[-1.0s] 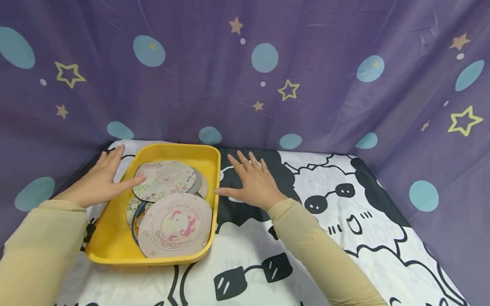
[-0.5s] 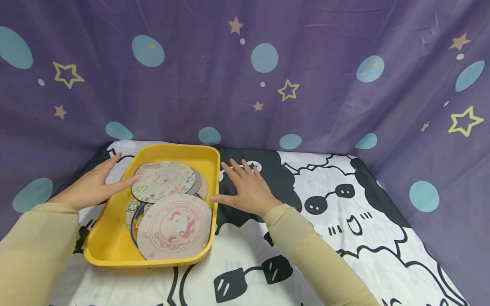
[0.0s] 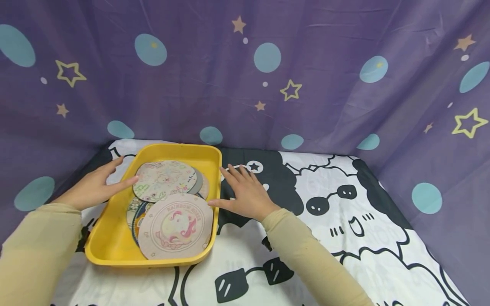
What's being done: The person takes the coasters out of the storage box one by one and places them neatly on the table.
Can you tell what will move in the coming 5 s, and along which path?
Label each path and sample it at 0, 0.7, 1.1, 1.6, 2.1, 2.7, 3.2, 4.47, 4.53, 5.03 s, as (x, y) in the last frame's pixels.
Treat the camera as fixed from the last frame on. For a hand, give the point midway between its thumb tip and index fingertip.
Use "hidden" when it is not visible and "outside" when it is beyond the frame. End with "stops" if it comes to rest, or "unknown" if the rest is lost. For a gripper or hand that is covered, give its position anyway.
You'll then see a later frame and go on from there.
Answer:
left hand: (123, 167) (124, 174) (124, 174) (122, 177) (120, 182) (119, 184) (121, 182) (119, 187) stops
right hand: (210, 184) (204, 186) (197, 183) (187, 183) (178, 187) (173, 188) (168, 183) (158, 166) (157, 166) (159, 182)

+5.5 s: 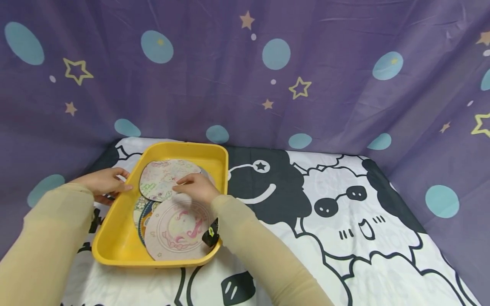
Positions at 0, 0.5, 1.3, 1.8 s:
right hand: (169, 186) (171, 190) (171, 205) (169, 204)

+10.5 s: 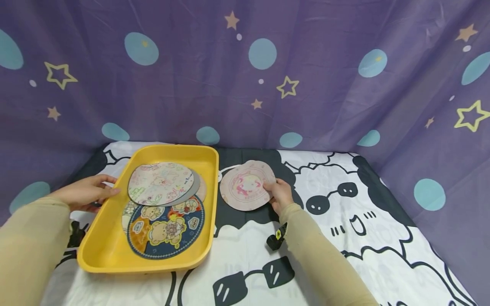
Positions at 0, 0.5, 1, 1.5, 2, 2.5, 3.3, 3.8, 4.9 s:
right hand: (258, 182) (258, 182) (261, 184) (265, 185) (268, 187) (271, 186) (266, 176) (255, 170) (228, 163)

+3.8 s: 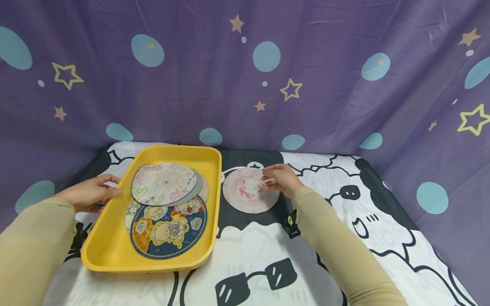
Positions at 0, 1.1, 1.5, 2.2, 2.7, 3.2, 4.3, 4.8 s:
right hand: (258, 172) (231, 164) (221, 162) (206, 160) (198, 156) (192, 156) (193, 160) (191, 164)

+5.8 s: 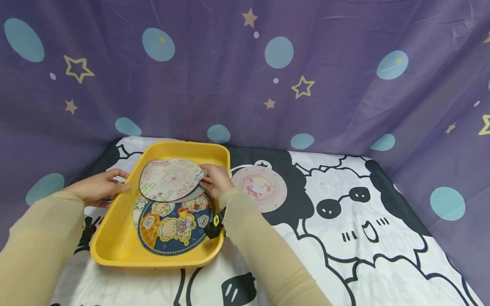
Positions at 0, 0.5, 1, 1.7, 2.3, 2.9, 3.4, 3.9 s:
right hand: (195, 165) (194, 168) (191, 171) (188, 175) (188, 182) (185, 181) (189, 178) (191, 178)

